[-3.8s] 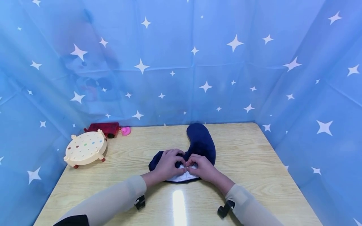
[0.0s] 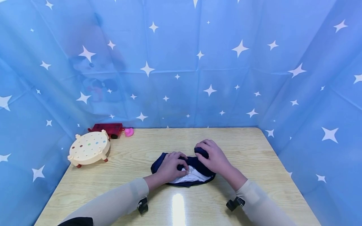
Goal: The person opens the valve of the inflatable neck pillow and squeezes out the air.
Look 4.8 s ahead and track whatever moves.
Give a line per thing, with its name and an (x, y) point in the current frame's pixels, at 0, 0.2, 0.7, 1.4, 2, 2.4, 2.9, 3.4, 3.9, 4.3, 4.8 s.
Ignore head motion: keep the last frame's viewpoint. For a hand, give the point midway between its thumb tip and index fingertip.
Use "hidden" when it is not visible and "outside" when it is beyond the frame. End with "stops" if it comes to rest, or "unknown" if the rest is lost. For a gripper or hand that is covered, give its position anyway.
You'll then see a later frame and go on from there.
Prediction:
right hand: (200, 152) (199, 153) (199, 155) (200, 158) (198, 162) (198, 163) (198, 164) (197, 166) (196, 167) stops

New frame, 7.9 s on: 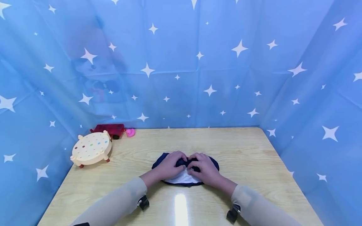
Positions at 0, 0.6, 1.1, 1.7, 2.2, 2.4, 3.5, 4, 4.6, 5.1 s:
navy inflatable neck pillow: (185, 168) (185, 167) (184, 167) (184, 167) (184, 167) (184, 168) (184, 166) (183, 164) (184, 159) (183, 158)
right hand: (192, 172) (192, 172) (192, 171) (192, 172) (192, 171) (192, 171) (201, 162) (209, 153) (226, 145) (223, 141)

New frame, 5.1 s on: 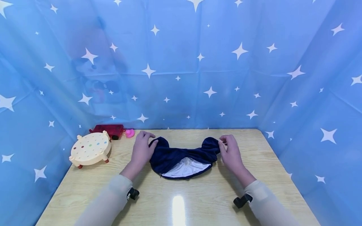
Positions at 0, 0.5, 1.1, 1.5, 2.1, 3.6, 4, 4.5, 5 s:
navy inflatable neck pillow: (183, 159) (183, 161) (183, 163) (183, 164) (183, 163) (175, 164) (174, 160) (173, 160) (182, 156)
left hand: (162, 141) (176, 159) (174, 163) (176, 159) (175, 158) (185, 164) (187, 174) (186, 174) (174, 162)
right hand: (223, 142) (208, 151) (208, 154) (206, 153) (205, 160) (193, 189) (197, 149) (195, 137) (213, 156)

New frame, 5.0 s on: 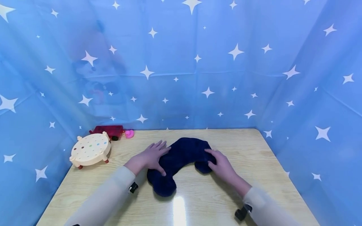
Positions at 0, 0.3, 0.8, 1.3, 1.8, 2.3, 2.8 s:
left hand: (172, 161) (169, 152) (163, 151) (156, 156) (153, 163) (153, 157) unknown
right hand: (211, 155) (211, 173) (205, 160) (188, 157) (189, 150) unknown

